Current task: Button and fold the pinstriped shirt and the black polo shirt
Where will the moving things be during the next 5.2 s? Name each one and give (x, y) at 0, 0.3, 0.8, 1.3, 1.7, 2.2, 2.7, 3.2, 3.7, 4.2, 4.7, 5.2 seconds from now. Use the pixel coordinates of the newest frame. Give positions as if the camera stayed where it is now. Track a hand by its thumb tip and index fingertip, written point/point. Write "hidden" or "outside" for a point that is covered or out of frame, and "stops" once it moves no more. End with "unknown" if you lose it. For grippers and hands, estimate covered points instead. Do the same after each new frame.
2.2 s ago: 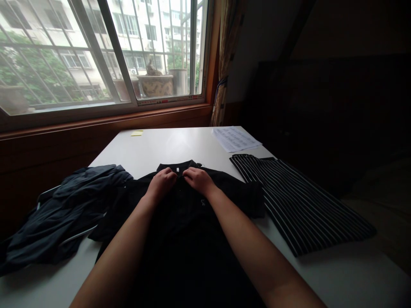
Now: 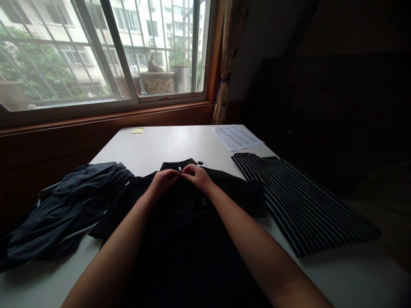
left hand: (178, 177)/(180, 175) (180, 176)/(179, 175) (180, 177)/(178, 176) (180, 175)/(174, 174) (180, 175)/(175, 173) (180, 175)/(173, 173) (180, 175)/(172, 174) (180, 175)/(171, 174) (180, 175)/(172, 174) (180, 176)/(173, 174) (176, 175)/(176, 174) (169, 173)/(171, 171)

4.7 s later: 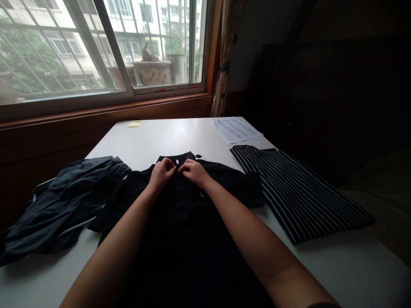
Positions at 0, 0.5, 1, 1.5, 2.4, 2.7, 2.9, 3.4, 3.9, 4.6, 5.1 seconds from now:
left hand: (174, 168)/(173, 167) (167, 167)/(169, 165) (171, 169)/(168, 161) (173, 170)/(168, 160) (173, 170)/(168, 162) (173, 171)/(168, 161) (173, 171)/(169, 160) (173, 170)/(168, 160) (173, 171)/(167, 160) (172, 172)/(168, 159) (158, 181)/(157, 168)
right hand: (184, 172)/(179, 173) (188, 168)/(183, 164) (179, 178)/(176, 173) (183, 173)/(179, 172) (188, 167)/(184, 163) (188, 168)/(185, 164) (188, 168)/(184, 164) (188, 168)/(184, 164) (188, 168)/(185, 163) (191, 172)/(188, 163) (215, 175)/(214, 163)

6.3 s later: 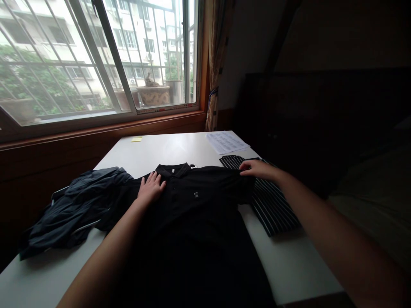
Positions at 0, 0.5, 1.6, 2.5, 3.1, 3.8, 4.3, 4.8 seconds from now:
left hand: (165, 182)/(161, 175) (166, 179)/(162, 174) (198, 174)/(199, 172) (206, 168)/(204, 167) (206, 167)/(203, 167) (204, 165)/(206, 164) (165, 194)/(167, 183) (150, 190)/(149, 181)
right hand: (241, 174)/(239, 171) (238, 176)/(237, 175) (233, 210)/(235, 201) (242, 195)/(239, 187) (242, 190)/(245, 191) (246, 183)/(243, 182) (247, 176)/(244, 174) (251, 177)/(248, 175)

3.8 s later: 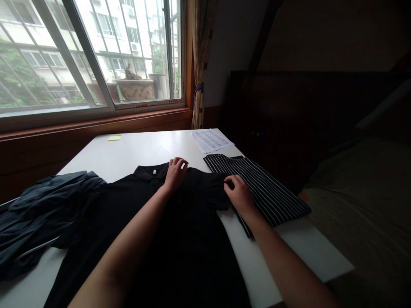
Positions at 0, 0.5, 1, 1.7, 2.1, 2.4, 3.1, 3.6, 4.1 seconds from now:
left hand: (186, 165)/(188, 165) (142, 199)/(145, 187) (126, 196)/(125, 185) (137, 182)/(134, 174) (138, 178)/(134, 171) (139, 177)/(135, 170) (125, 203)/(126, 191) (96, 197)/(87, 194) (85, 191)/(79, 189)
right hand: (227, 183)/(225, 182) (229, 176)/(226, 173) (234, 177)/(230, 174) (180, 177)/(183, 170) (180, 172)/(184, 165) stops

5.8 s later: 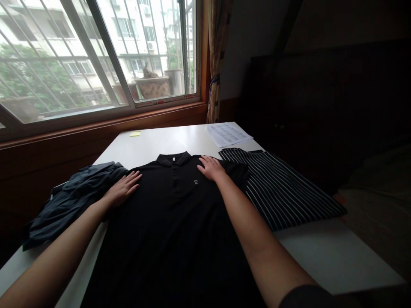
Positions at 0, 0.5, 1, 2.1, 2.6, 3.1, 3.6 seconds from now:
black polo shirt: (177, 226) (177, 226) (177, 226) (181, 221) (181, 211) (180, 204) (179, 206)
left hand: (138, 185)/(142, 175) (144, 187)/(147, 174) (158, 185)/(157, 174) (155, 166)/(149, 161) (156, 160)/(151, 155) (156, 155)/(152, 152) (155, 164)/(154, 158)

